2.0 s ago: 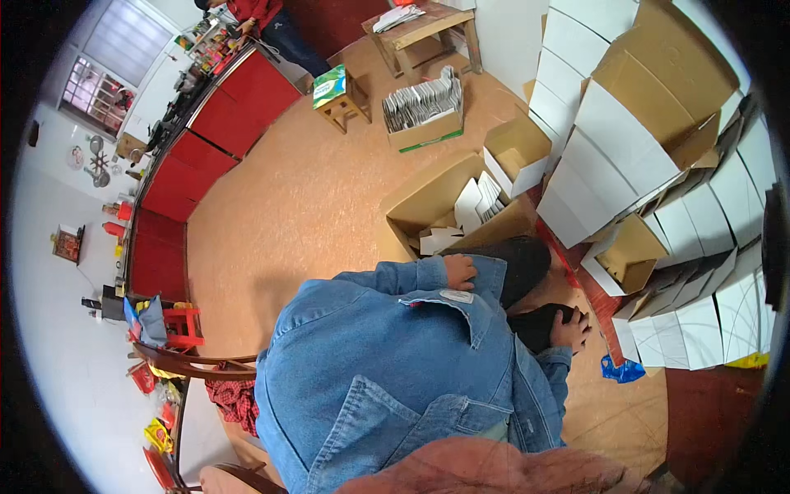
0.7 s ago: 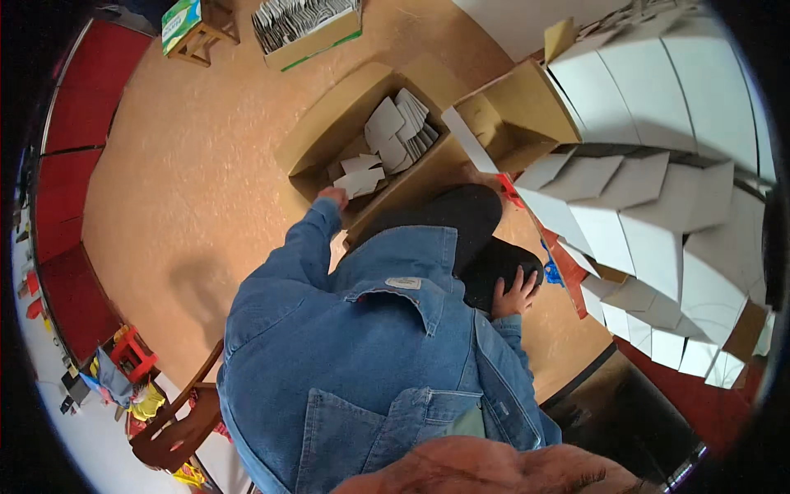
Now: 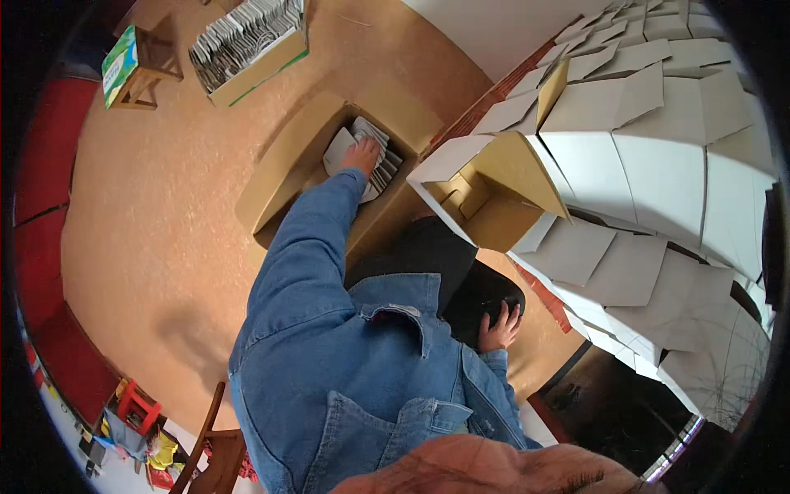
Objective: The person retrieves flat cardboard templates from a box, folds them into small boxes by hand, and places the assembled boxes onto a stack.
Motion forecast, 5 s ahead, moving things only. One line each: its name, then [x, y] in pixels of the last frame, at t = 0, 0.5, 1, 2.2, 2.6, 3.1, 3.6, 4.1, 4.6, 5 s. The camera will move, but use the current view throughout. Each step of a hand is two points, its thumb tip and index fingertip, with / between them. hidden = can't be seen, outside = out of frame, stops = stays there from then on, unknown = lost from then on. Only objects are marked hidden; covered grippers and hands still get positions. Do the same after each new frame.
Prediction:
stack of flat cardboard templates: [364, 158] [362, 166] [346, 181] [343, 264] [496, 412] [517, 352] [461, 311] [463, 308] [490, 311] [489, 304]
left hand: [373, 154]/[374, 144] [368, 151]/[374, 143] [347, 174]/[344, 174] [290, 277]/[292, 266] [424, 384]/[440, 381] [463, 343]/[471, 314] [434, 287]/[423, 255] [421, 290]/[418, 254] [443, 292]/[455, 257] [449, 287]/[457, 249]

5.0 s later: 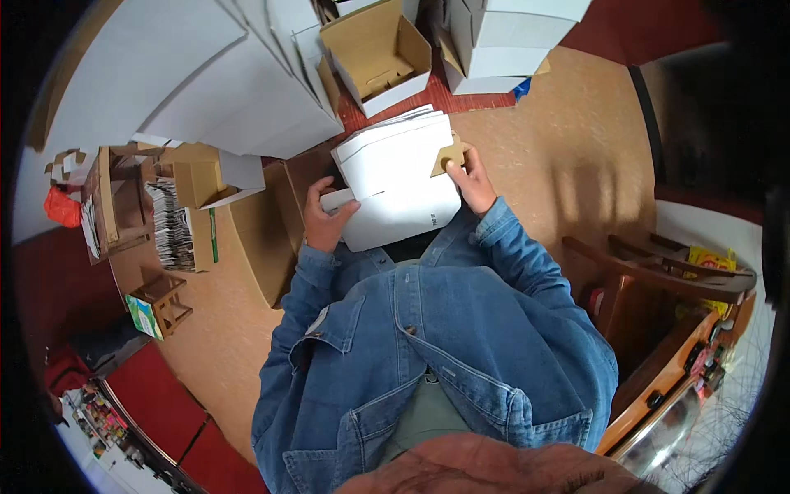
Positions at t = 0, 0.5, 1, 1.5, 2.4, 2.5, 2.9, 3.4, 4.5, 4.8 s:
stack of flat cardboard templates: [395, 179] [398, 180] [453, 236] [419, 206] [389, 171] [390, 168] [379, 167] [377, 158] stops
white folding cardboard box: hidden hidden hidden hidden hidden hidden [406, 197] [408, 200] [452, 195] [447, 187]
left hand: [357, 206]/[332, 180] [366, 194]/[325, 160] [404, 264]/[415, 224] [388, 230]/[411, 219] [381, 213]/[385, 185] [385, 199]/[378, 167] [393, 188]/[368, 160] [368, 178]/[359, 174] [399, 249]/[397, 233] [414, 240]/[405, 221]
right hand: [443, 169]/[451, 146] [443, 184]/[447, 155] [476, 219]/[476, 182] [509, 180]/[475, 168] [458, 175]/[463, 146] [466, 171]/[473, 146] [449, 184]/[450, 167] [459, 190]/[455, 181] [484, 135]/[483, 140] [480, 124]/[480, 126]

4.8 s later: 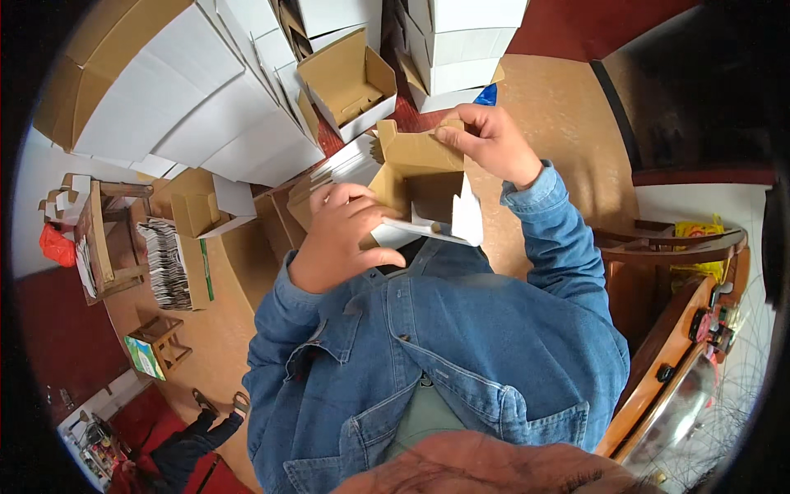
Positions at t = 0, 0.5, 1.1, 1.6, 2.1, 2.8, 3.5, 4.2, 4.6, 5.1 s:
white folding cardboard box: [422, 195] [417, 209] [426, 217] [446, 213] [440, 217] [423, 229] [409, 228] [417, 231] [419, 226] [485, 218]
left hand: [398, 247]/[388, 230] [396, 226]/[382, 208] [436, 259]/[447, 211] [451, 236]/[462, 192] [426, 230]/[434, 207] [422, 223]/[405, 222] [386, 263]/[380, 236] [413, 258]/[404, 218] [414, 253]/[404, 214] [406, 219]/[403, 163]
right hand: [446, 135]/[445, 138] [439, 158]/[439, 163] [435, 176]/[434, 179] [485, 215]/[477, 204] [476, 219]/[472, 204] [457, 227]/[453, 214] [432, 229]/[437, 192] [440, 246]/[439, 197] [451, 226]/[445, 199] [495, 140]/[482, 143]

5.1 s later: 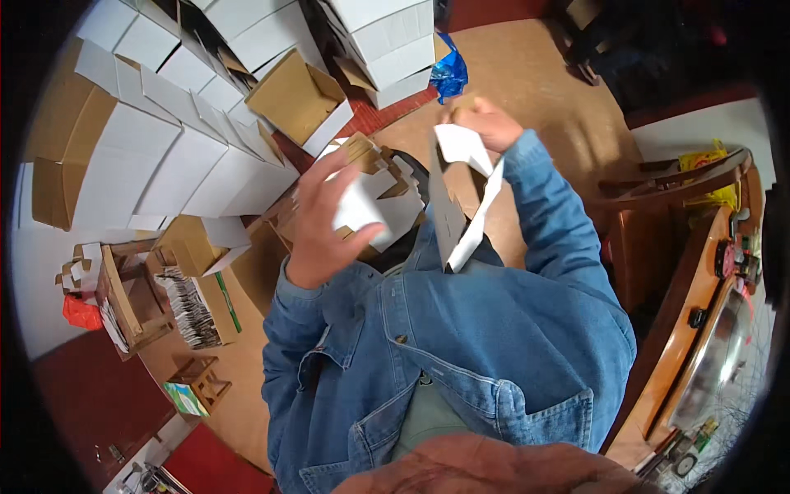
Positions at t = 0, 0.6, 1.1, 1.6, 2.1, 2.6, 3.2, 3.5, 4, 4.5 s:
white folding cardboard box: [464, 195] [414, 205] [422, 194] [432, 222] [412, 228] [399, 235] [399, 237] [400, 238] [406, 238] [418, 232]
left hand: [376, 214]/[354, 162] [396, 221]/[400, 205] [411, 241]/[417, 240] [432, 254]/[425, 254] [398, 246]/[383, 230] [377, 230]/[359, 219] [379, 244]/[359, 211] [391, 261]/[359, 215] [408, 274]/[395, 215] [420, 270]/[385, 206]
right hand: [454, 115]/[442, 121] [429, 119]/[394, 113] [455, 148]/[442, 129] [456, 202]/[442, 192] [435, 189]/[423, 179] [427, 201]/[410, 184] [414, 225]/[400, 192] [416, 224]/[402, 197] [417, 217]/[407, 208] [436, 225]/[417, 203]

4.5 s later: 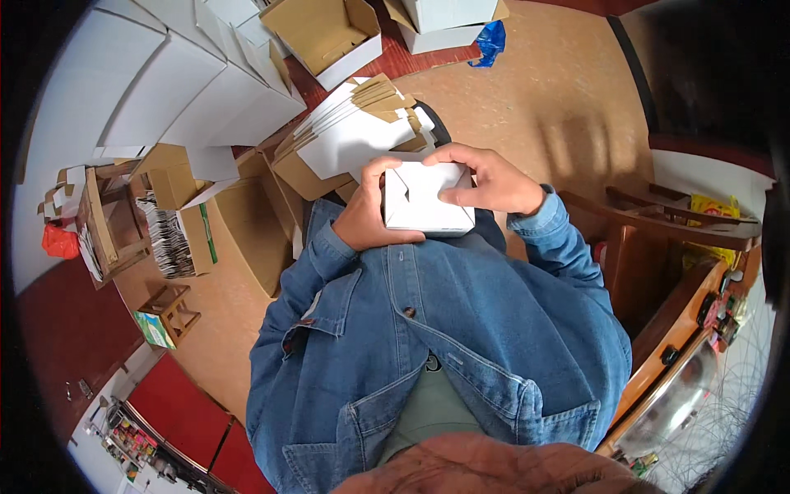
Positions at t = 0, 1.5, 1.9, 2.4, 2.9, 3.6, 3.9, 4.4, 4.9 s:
white folding cardboard box: [427, 198] [415, 174] [399, 207] [350, 197] [229, 258] [164, 197] [161, 177] [152, 201] [153, 184]
left hand: [420, 238]/[397, 161] [374, 168]/[357, 108] [387, 270]/[338, 152] [366, 238]/[328, 179] [285, 282]/[233, 234] [190, 192]/[177, 184] [193, 194]/[184, 185] [189, 197]/[175, 192] [196, 197]/[190, 198]
right hand: [450, 196]/[433, 166] [452, 127]/[439, 124] [431, 144]/[404, 160] [427, 168]/[416, 145] [323, 249]/[290, 224] [206, 207]/[193, 201] [210, 183]/[200, 176] [202, 208]/[192, 202] [202, 182]/[197, 180]

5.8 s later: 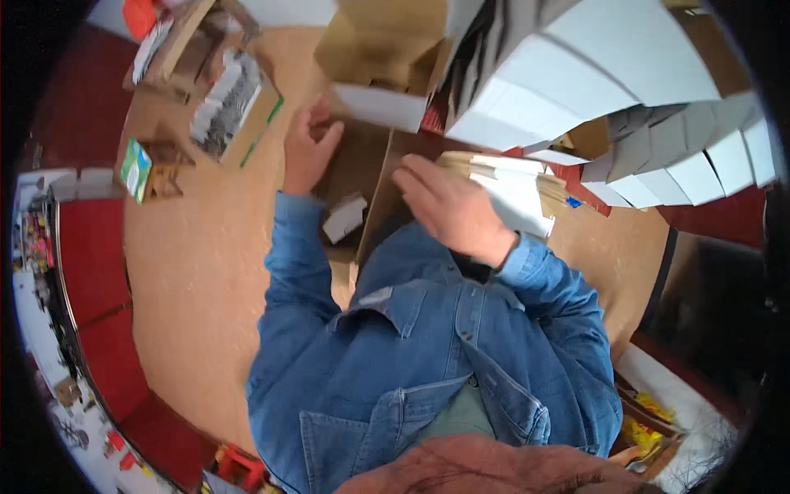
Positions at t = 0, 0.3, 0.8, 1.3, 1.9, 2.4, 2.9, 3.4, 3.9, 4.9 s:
white folding cardboard box: hidden hidden hidden [505, 220] [514, 223] [525, 228] [569, 253] [593, 285] [598, 270] [609, 273]
left hand: [346, 132]/[330, 106] [323, 195]/[316, 186] [362, 222]/[360, 219] [480, 227]/[488, 204] [497, 209]/[513, 178] [506, 209]/[508, 192] [545, 209]/[546, 193] [584, 260]/[605, 234] [550, 291]/[576, 248] [577, 284]/[595, 269]
right hand: [417, 198]/[406, 176] [465, 219]/[459, 204] [485, 247]/[480, 234] [534, 252]/[540, 238] [540, 241]/[553, 223] [564, 235]/[570, 217] [594, 265]/[588, 260] [611, 263]/[602, 267] [631, 258]/[625, 263] [637, 271]/[641, 259]

